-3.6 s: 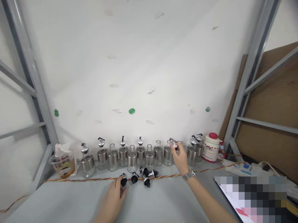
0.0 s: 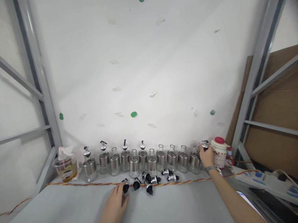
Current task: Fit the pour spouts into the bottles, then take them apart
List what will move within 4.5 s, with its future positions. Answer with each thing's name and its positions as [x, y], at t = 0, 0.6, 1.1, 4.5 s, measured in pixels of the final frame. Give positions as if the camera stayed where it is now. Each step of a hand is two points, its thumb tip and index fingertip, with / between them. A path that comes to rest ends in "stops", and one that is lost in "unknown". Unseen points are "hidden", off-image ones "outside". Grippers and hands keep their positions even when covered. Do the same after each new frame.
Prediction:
chrome and black pour spout: [205, 144] [210, 146] [212, 145] [185, 184]
left hand: [126, 195]/[126, 183] [126, 195]/[126, 183] [126, 195]/[125, 184] [107, 147]/[104, 145]
right hand: [199, 144]/[202, 144] [204, 145]/[210, 148] [207, 142]/[207, 144] unknown

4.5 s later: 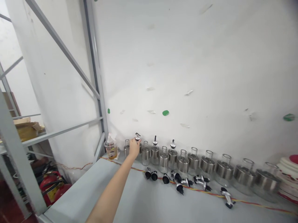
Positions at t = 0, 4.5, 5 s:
left hand: [140, 139]/[137, 136] [158, 144]/[155, 141] [159, 145]/[157, 142]

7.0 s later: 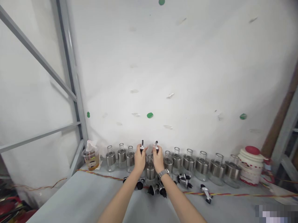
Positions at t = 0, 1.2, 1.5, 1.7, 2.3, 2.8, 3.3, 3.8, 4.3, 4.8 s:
chrome and black pour spout: [206, 193] [206, 193] [203, 188] [198, 184] [181, 184] hidden hidden hidden hidden hidden
chrome and black pour spout: [142, 146] [145, 176] hidden hidden hidden hidden hidden hidden hidden hidden
chrome and black pour spout: [156, 147] [169, 184] [172, 184] [172, 184] hidden hidden hidden hidden hidden hidden
chrome and black pour spout: [163, 191] [163, 191] [163, 191] [163, 191] [160, 202] [157, 213] [159, 209] [161, 202] [164, 207] [168, 206]
left hand: [146, 149]/[144, 145] [144, 180]/[144, 172] [154, 192]/[150, 188] [166, 199]/[156, 190] [162, 192]/[156, 181] [158, 200]/[161, 198] [158, 194]/[157, 190] [168, 208]/[161, 186] [168, 218]/[171, 202] [173, 216]/[172, 211]
right hand: [154, 147]/[154, 147] [169, 184]/[168, 176] [201, 188]/[200, 187] [200, 186]/[199, 185] [181, 188]/[176, 180] [166, 207]/[162, 200] [161, 215]/[158, 203] [167, 197]/[161, 208] [168, 199]/[171, 208] [169, 197]/[176, 208]

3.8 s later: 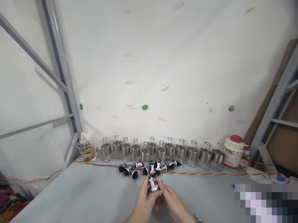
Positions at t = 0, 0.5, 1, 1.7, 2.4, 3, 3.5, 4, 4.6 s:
chrome and black pour spout: [153, 185] [156, 188] [160, 188] [156, 186] [158, 198] [157, 184] [157, 188] [156, 188] [160, 187]
left hand: [159, 189]/[154, 172] [159, 198]/[162, 184] [164, 195]/[163, 191] [162, 193]/[158, 186] [165, 208]/[160, 197] [157, 187]/[157, 180] [154, 184]/[155, 190] [153, 180]/[156, 188] [151, 177]/[153, 185]
right hand: [159, 180]/[153, 190] [160, 182]/[162, 189] [161, 180]/[166, 189] [172, 180]/[170, 180] [160, 189]/[161, 193] [174, 175]/[172, 176] [158, 182]/[158, 195] [159, 184]/[160, 196] [163, 176]/[167, 194]

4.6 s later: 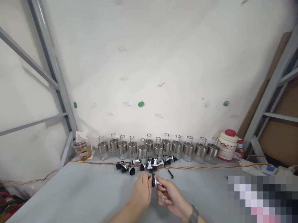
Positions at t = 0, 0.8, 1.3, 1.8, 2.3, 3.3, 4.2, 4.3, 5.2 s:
chrome and black pour spout: [156, 182] [176, 170] [180, 170] [184, 171] stops
chrome and black pour spout: [132, 170] [132, 171] [141, 169] [151, 179] [152, 181] [155, 184] [149, 181] [151, 182] [154, 188]
black rubber spout stopper: [149, 180] [146, 173] stops
left hand: [148, 173]/[149, 180] [132, 172]/[128, 166] [142, 169]/[144, 165] [149, 175]/[152, 177] [157, 189]/[154, 179] [157, 185]/[156, 190] [154, 180]/[152, 180] [155, 184]/[152, 178] [156, 193]/[156, 182]
right hand: [159, 171]/[163, 189] [178, 171]/[175, 173] [170, 168]/[169, 161] [163, 178]/[156, 172] [166, 175]/[164, 180] [158, 175]/[162, 187] [167, 175]/[166, 176] [166, 173]/[164, 173] [171, 169]/[169, 176]

